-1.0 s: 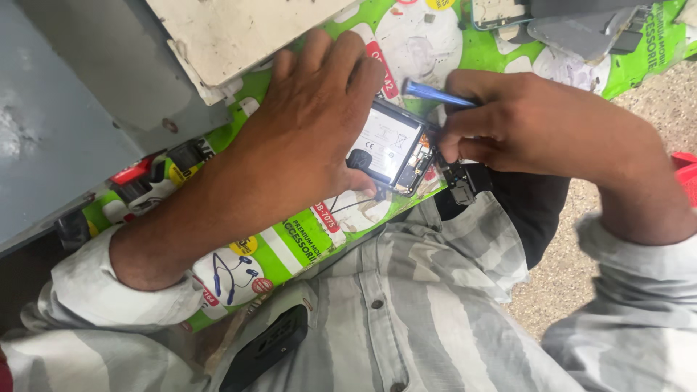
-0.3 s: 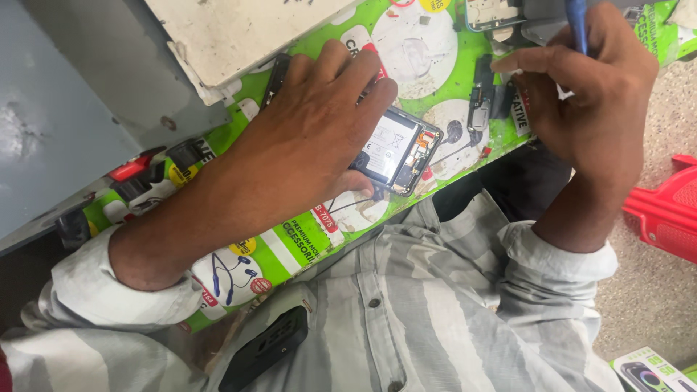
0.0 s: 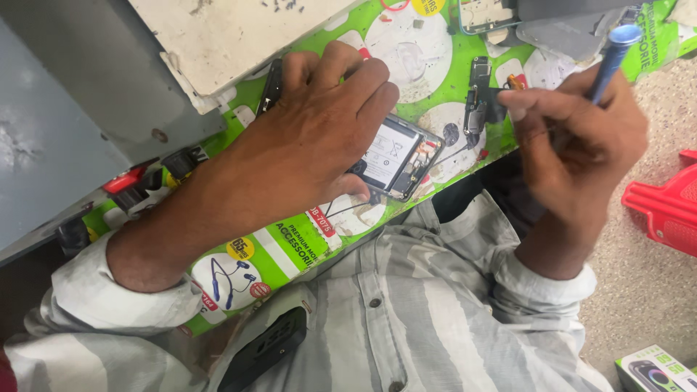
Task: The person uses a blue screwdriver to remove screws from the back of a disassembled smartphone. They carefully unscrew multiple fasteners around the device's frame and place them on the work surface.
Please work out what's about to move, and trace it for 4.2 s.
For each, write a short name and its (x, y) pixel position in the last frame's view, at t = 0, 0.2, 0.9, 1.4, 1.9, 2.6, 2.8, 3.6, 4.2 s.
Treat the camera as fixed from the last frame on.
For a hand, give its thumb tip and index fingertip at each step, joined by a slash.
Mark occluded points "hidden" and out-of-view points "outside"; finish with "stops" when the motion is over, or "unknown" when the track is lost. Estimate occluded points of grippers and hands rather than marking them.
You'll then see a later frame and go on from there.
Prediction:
disassembled smartphone: (351, 131) (353, 132) (495, 53) (390, 127) (383, 156) (376, 158) (376, 167) (377, 153) (377, 166)
blue screwdriver: (603, 78) (507, 101) (568, 111) (556, 120) (494, 142) (625, 87) (638, 68) (501, 111) (551, 96)
left hand: (366, 194)/(390, 100) (363, 191)/(395, 104) (424, 162)/(361, 30) (403, 129)/(406, 13) (360, 71)/(436, 55) (360, 59)/(445, 84) (369, 62)/(428, 79) (353, 52)/(410, 62) (365, 75)/(426, 80)
right hand: (515, 98)/(512, 93) (468, 152)/(450, 123) (517, 151)/(499, 156) (509, 155)/(480, 134) (410, 160)/(434, 120) (496, 97)/(510, 99) (501, 95)/(513, 83) (412, 143)/(427, 122) (424, 134)/(459, 120)

